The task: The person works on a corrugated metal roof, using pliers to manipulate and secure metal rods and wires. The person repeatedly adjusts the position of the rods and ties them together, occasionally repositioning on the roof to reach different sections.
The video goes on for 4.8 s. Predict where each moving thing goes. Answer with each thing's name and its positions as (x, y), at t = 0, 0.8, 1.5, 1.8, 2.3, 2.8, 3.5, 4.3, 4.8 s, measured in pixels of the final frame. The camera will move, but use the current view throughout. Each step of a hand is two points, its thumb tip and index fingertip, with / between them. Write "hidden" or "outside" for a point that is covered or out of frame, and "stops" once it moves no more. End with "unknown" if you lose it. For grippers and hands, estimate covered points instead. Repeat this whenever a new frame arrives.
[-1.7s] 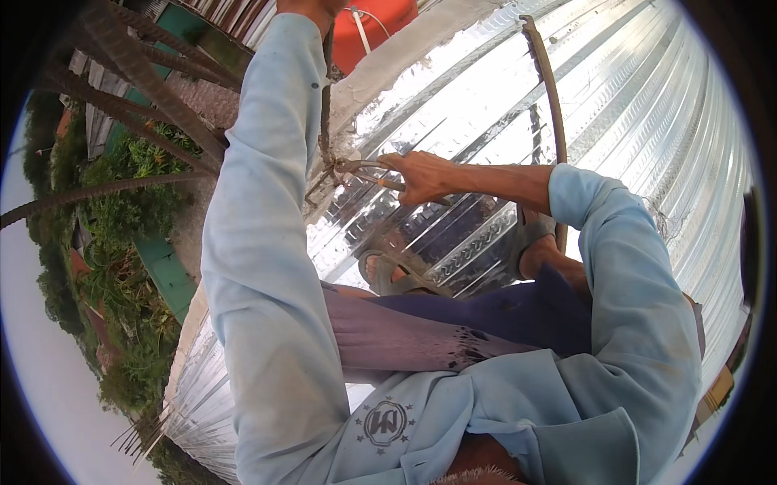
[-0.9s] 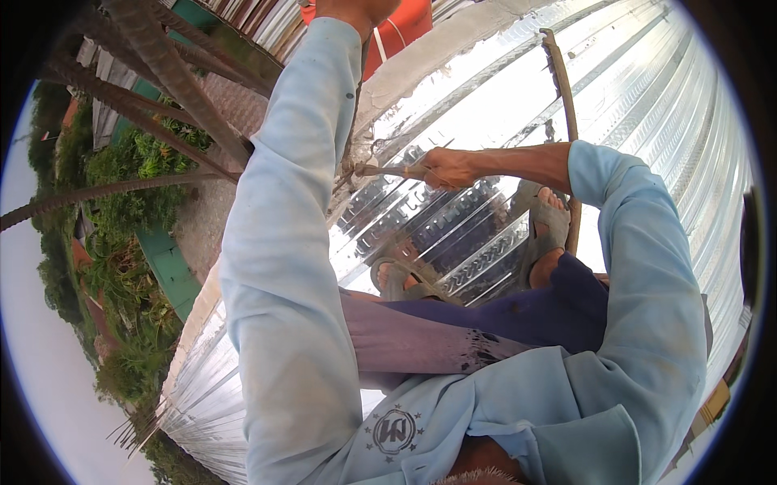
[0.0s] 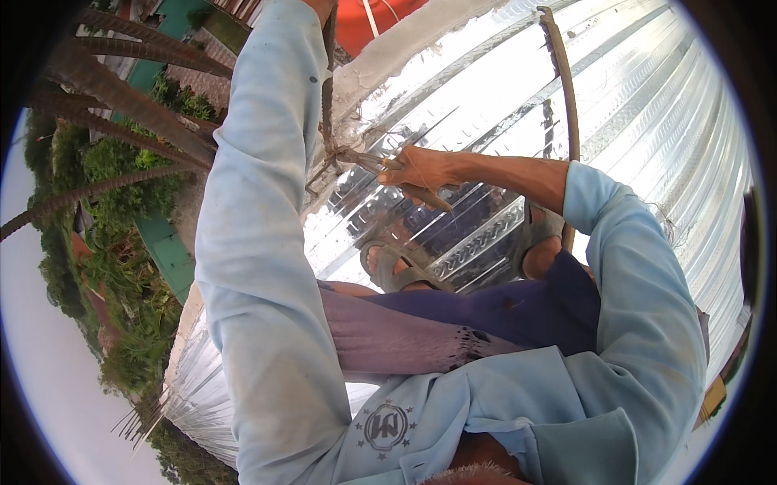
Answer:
metal pincer pliers: (386, 172) (410, 186) (367, 142) (405, 163) (400, 162) (364, 154) (394, 159) (466, 195) (485, 188)
left hand: outside outside (417, 119)/(373, 122) (379, 147)/(351, 167) (389, 158)/(348, 161) (415, 143)/(375, 138) (533, 157)/(518, 138) (362, 357)/(330, 310) (141, 351)/(143, 326)
right hand: (390, 187)/(407, 190) (398, 204)/(402, 199) (426, 167)/(420, 155) (412, 181)/(420, 188) (418, 186)/(419, 179) (419, 187)/(418, 183) (430, 184)/(417, 150) (490, 193)/(490, 199) (509, 167)/(507, 163)

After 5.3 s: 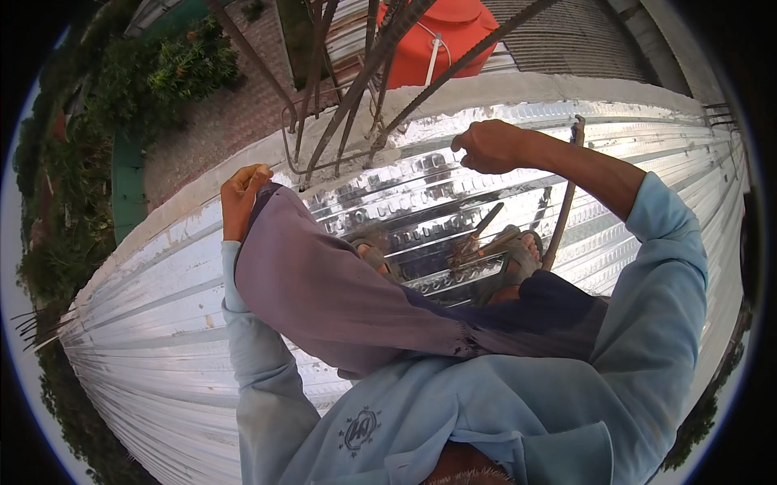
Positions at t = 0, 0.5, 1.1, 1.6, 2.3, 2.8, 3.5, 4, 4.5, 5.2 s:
left hand: (263, 167)/(266, 170) (268, 111)/(271, 107) (266, 123)/(261, 123) (330, 186)/(322, 177) (344, 165)/(341, 160) (325, 146)/(324, 144) (300, 157)/(298, 153) (321, 162)/(318, 157) (327, 163)/(326, 155) (315, 163)/(308, 145)
right hand: (470, 159)/(470, 154) (469, 163)/(464, 155) (469, 198)/(461, 187) (523, 180)/(523, 174) (592, 183)/(594, 176) (657, 314)/(657, 316) (596, 253)/(598, 251) (568, 218)/(570, 217) (562, 234)/(563, 232) (559, 322)/(564, 307)

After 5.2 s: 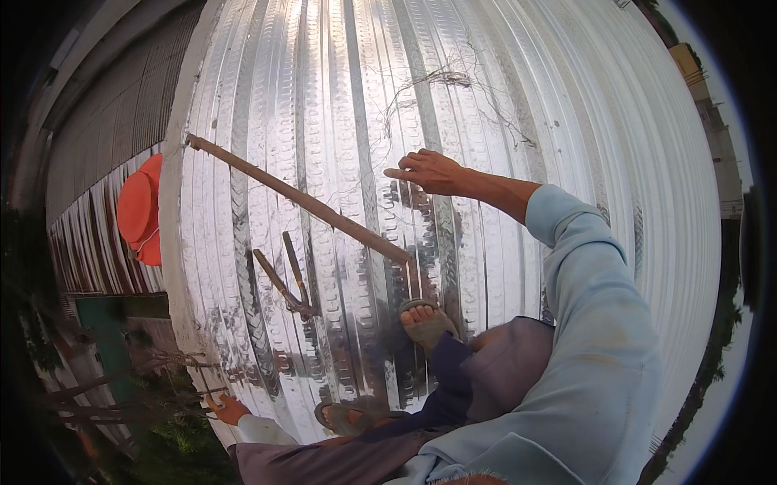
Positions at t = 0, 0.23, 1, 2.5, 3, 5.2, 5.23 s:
thin tie wire: hidden hidden (431, 82) (278, 129) (222, 239) (249, 352) (249, 356)
left hand: (218, 396)/(207, 394) (216, 398)/(208, 396) (199, 291)/(199, 286) (293, 296)/(298, 294) (240, 321)/(236, 300) (245, 368)/(251, 349) (245, 369)/(250, 350)
right hand: (412, 172)/(389, 166) (423, 81)/(410, 64) (460, 96)/(465, 100) (272, 114)/(272, 129) (256, 253)/(269, 261) (250, 349)/(236, 337) (249, 358)/(241, 347)

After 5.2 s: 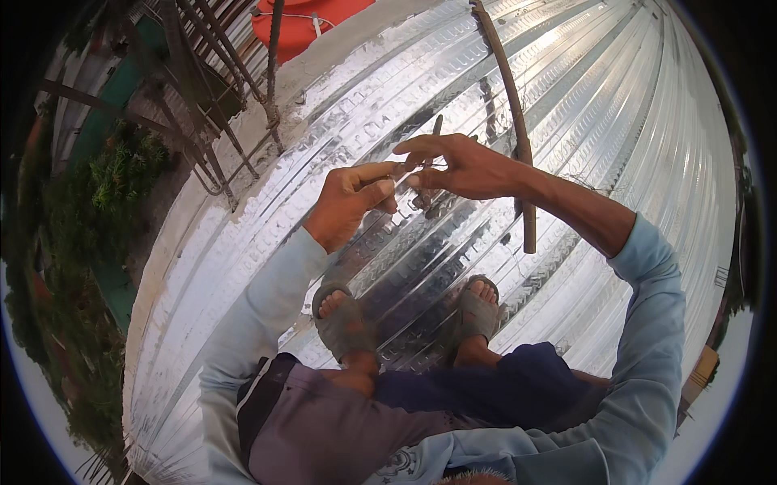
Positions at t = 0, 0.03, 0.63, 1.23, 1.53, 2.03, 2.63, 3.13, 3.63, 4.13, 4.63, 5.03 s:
thin tie wire: (407, 173) (395, 175) (337, 188) (278, 161) (289, 164) (271, 156) (265, 155) (257, 165) (254, 163) (259, 165) (254, 155) (252, 155)
left hand: (391, 180)/(397, 173) (387, 181)/(392, 172) (322, 190)/(316, 182) (259, 177)/(260, 173) (211, 203)/(212, 197) (262, 176)/(251, 159) (253, 170)/(245, 157) (247, 177)/(247, 174) (249, 190)/(249, 178) (266, 195)/(262, 178) (252, 162)/(258, 156) (247, 144)/(253, 136)
right hand: (422, 173)/(408, 148) (403, 178)/(390, 159) (368, 196)/(362, 186) (290, 161)/(293, 170) (306, 166)/(315, 171) (288, 163)/(283, 156) (280, 156)/(283, 160) (264, 155)/(262, 156) (264, 156)/(262, 159) (261, 156)/(264, 166) (260, 160)/(260, 163) (262, 156)/(263, 143)

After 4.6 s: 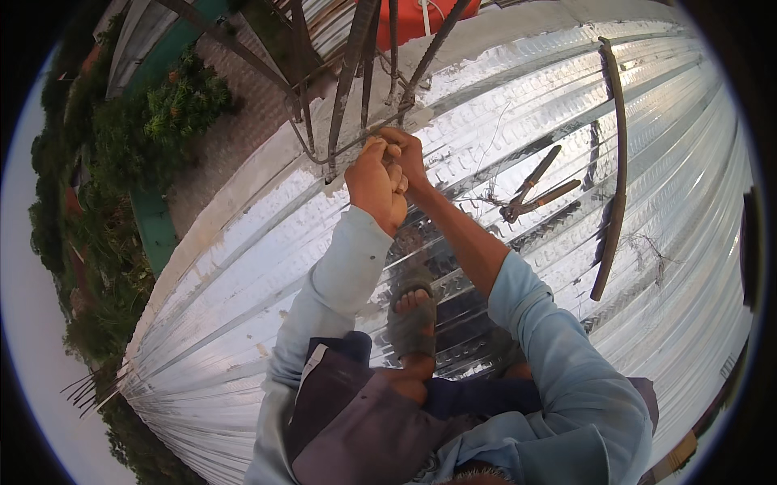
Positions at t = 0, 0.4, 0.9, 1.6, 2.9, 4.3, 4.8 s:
left hand: (377, 145)/(384, 140) (379, 124)/(382, 116) (362, 143)/(362, 127) (370, 143)/(352, 124) (372, 164)/(391, 152) (361, 150)/(367, 145) (372, 136)/(383, 142)
right hand: (375, 141)/(373, 143) (381, 138)/(384, 124) (373, 129)/(374, 125) (372, 130)/(363, 130) (370, 153)/(376, 144) stops

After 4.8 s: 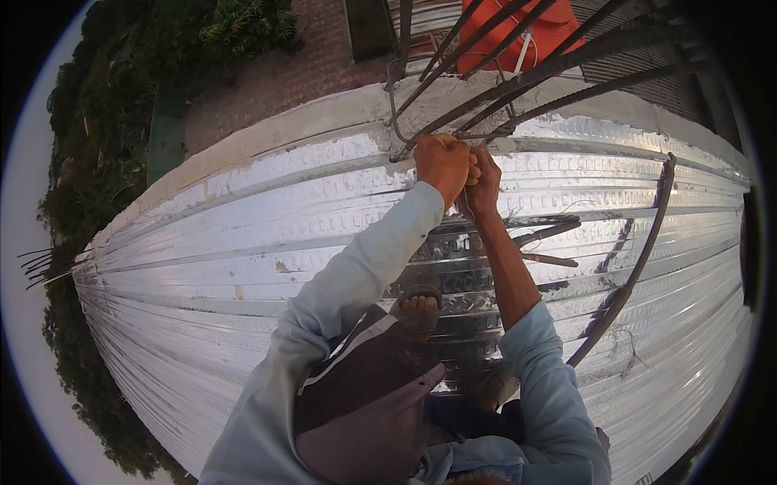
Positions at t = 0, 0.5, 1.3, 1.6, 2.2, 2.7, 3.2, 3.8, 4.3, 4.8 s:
metal pincer pliers: (540, 242) (540, 242) (493, 245) (503, 254) (610, 268) (573, 211) (599, 206) (600, 173) (481, 180) (481, 178)
left hand: (466, 144)/(472, 154) (454, 142)/(444, 153) (467, 149)/(470, 149) (467, 148)/(467, 150) (453, 151)/(450, 144) (462, 153)/(457, 143) (466, 160)/(459, 147) (457, 163)/(457, 153) (460, 165)/(456, 154) (458, 165)/(451, 148)
right hand: (460, 162)/(464, 152) (485, 146)/(473, 148) (517, 263)/(513, 239) (523, 273)/(524, 258) (624, 277)/(628, 279) (578, 244)/(578, 219) (576, 229)/(598, 207) (607, 191)/(599, 169) (485, 216)/(491, 180) (485, 202)/(498, 192)

